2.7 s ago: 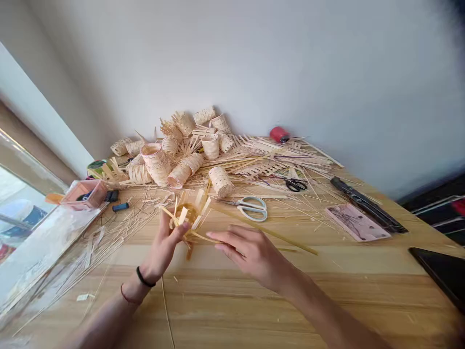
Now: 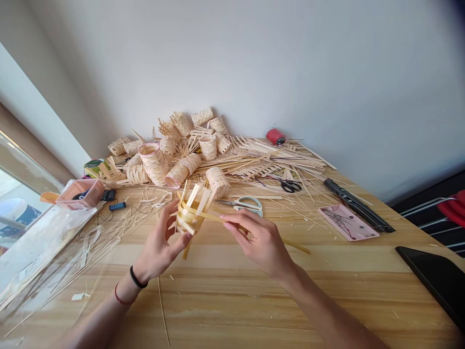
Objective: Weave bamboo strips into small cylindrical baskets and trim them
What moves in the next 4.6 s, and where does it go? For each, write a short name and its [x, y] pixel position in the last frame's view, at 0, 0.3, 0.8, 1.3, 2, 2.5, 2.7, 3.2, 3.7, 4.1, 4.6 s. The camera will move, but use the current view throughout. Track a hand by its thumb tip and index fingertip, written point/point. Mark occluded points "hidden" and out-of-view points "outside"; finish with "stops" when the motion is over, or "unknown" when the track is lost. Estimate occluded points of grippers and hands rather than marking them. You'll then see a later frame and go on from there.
partly woven bamboo basket: [190, 215] [191, 219] [186, 219] [188, 239] [192, 228] [193, 227] [194, 227] [191, 224] [190, 223] [192, 227] [185, 224]
yellow bamboo weaving strip: [212, 217] [213, 218] [217, 210] [222, 209] [225, 211] [225, 218] [222, 223] [217, 226] [214, 224] [212, 227] [210, 219]
left hand: [192, 231]/[182, 200] [198, 242]/[189, 204] [192, 236]/[182, 204] [171, 236]/[194, 211] [178, 235]/[186, 200] [179, 235]/[185, 205] [179, 231]/[186, 204] [187, 241]/[185, 203] [191, 237]/[182, 201] [200, 243]/[198, 212] [185, 228]/[184, 207]
right hand: [227, 222]/[219, 221] [228, 221]/[219, 221] [235, 215]/[225, 211] [243, 210]/[230, 207] [236, 216]/[231, 212] [231, 221]/[228, 222] [228, 224]/[225, 225] [223, 227]/[220, 228] [221, 230]/[217, 228] [218, 234]/[212, 231] [232, 221]/[217, 221]

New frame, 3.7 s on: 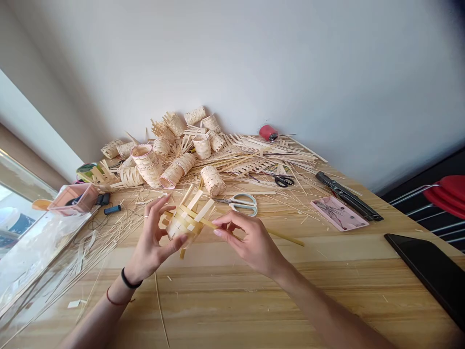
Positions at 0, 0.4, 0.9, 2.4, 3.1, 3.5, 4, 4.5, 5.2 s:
partly woven bamboo basket: [185, 223] [187, 227] [180, 225] [186, 241] [187, 225] [190, 234] [190, 232] [193, 242] [193, 244]
yellow bamboo weaving strip: [209, 223] [207, 226] [204, 218] [209, 217] [209, 234] [216, 224] [208, 230] [224, 254] [220, 251]
left hand: [186, 237]/[176, 201] [196, 242]/[193, 212] [180, 228]/[179, 208] [180, 240]/[193, 219] [182, 230]/[183, 210] [195, 243]/[194, 219] [194, 240]/[190, 216] [195, 250]/[201, 224] [197, 255]/[200, 228]
right hand: [216, 228]/[212, 227] [213, 232]/[207, 230] [226, 219]/[212, 219] [228, 217]/[216, 217] [217, 234]/[215, 238] [224, 223]/[219, 219] [217, 235]/[204, 232] [224, 229]/[223, 232] [222, 231]/[223, 236]

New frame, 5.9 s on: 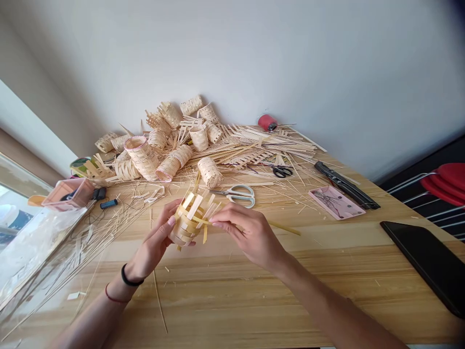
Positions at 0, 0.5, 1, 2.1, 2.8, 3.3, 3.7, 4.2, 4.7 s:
partly woven bamboo basket: [187, 222] [179, 226] [187, 235] [187, 239] [187, 239] [189, 230] [186, 227] [188, 228] [191, 224]
yellow bamboo weaving strip: [202, 221] [192, 230] [203, 244] [201, 248] [197, 249] [196, 241] [196, 235] [198, 233] [203, 226]
left hand: [175, 215]/[185, 201] [184, 219]/[177, 208] [191, 232]/[191, 220] [188, 234]/[192, 223] [187, 231]/[192, 222] [195, 247]/[191, 214] [200, 240]/[185, 211] [201, 239]/[185, 209] [194, 236]/[184, 212]
right hand: [214, 221]/[209, 225] [214, 232]/[193, 235] [214, 228]/[211, 232] [211, 238]/[208, 248] [209, 244]/[204, 250] [219, 232]/[212, 215] [206, 242]/[201, 245] [206, 234]/[203, 239] [208, 229]/[210, 238]

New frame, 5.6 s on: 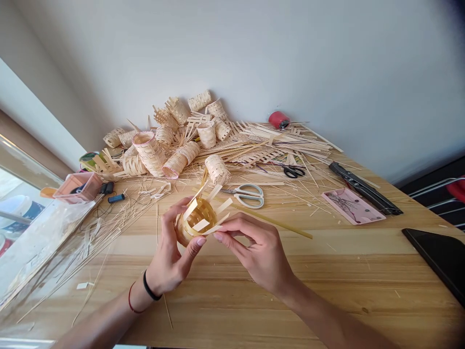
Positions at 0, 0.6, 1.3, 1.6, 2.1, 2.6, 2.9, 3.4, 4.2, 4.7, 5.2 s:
partly woven bamboo basket: [197, 222] [199, 227] [200, 230] [202, 235] [203, 236] [209, 220] [203, 214] [200, 224] [209, 234] [211, 231] [210, 224]
left hand: [201, 238]/[189, 210] [206, 233]/[195, 213] [201, 223]/[197, 213] [195, 219]/[200, 214] [197, 221]/[202, 213] [213, 249]/[203, 208] [197, 238]/[190, 197] [207, 247]/[196, 201] [206, 265]/[205, 209] [208, 259]/[198, 212] [203, 250]/[196, 207]
right hand: [217, 230]/[215, 234] [225, 228]/[211, 224] [221, 232]/[202, 222] [220, 229]/[209, 225] [222, 228]/[213, 230] [231, 214]/[224, 211] [230, 212]/[226, 208] [217, 229]/[243, 191] [210, 267]/[208, 209] [208, 263]/[213, 205] [213, 245]/[219, 205]

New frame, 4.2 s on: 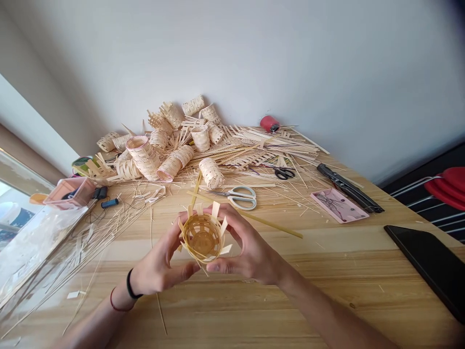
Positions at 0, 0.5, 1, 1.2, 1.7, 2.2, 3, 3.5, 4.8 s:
partly woven bamboo basket: [202, 237] [204, 234] [204, 227] [202, 229] [200, 236] [193, 219] [204, 240] [200, 236] [194, 235]
left hand: [200, 268]/[199, 212] [202, 262]/[192, 215] [197, 253]/[190, 211] [194, 250]/[188, 213] [191, 256]/[190, 215] [193, 239]/[182, 207] [207, 261]/[216, 226] [205, 252]/[209, 220] [207, 247]/[204, 216]
right hand: [203, 270]/[201, 213] [201, 266]/[206, 208] [206, 248]/[212, 208] [206, 251]/[209, 210] [205, 260]/[207, 217] [234, 236]/[234, 211] [207, 253]/[214, 266] [214, 252]/[223, 261] [210, 239]/[205, 245]

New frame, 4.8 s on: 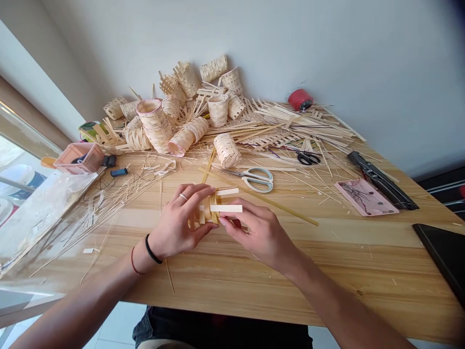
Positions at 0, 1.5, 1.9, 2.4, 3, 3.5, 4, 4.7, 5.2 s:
partly woven bamboo basket: [206, 209] [216, 209] [215, 206] [217, 207] [217, 206] [213, 207] [215, 205] [213, 200] [217, 195]
left hand: [218, 222]/[218, 192] [208, 235]/[206, 190] [208, 230]/[206, 190] [207, 227]/[213, 187] [210, 229]/[208, 190] [211, 224]/[213, 193] [212, 219]/[213, 190] [195, 190]/[189, 186] [219, 235]/[208, 179]
right hand: [223, 215]/[216, 220] [221, 232]/[223, 189] [222, 227]/[221, 187] [243, 209]/[224, 195] [223, 224]/[227, 187] [221, 224]/[223, 191] [220, 219]/[217, 186] [216, 230]/[225, 178] [218, 221]/[233, 177]

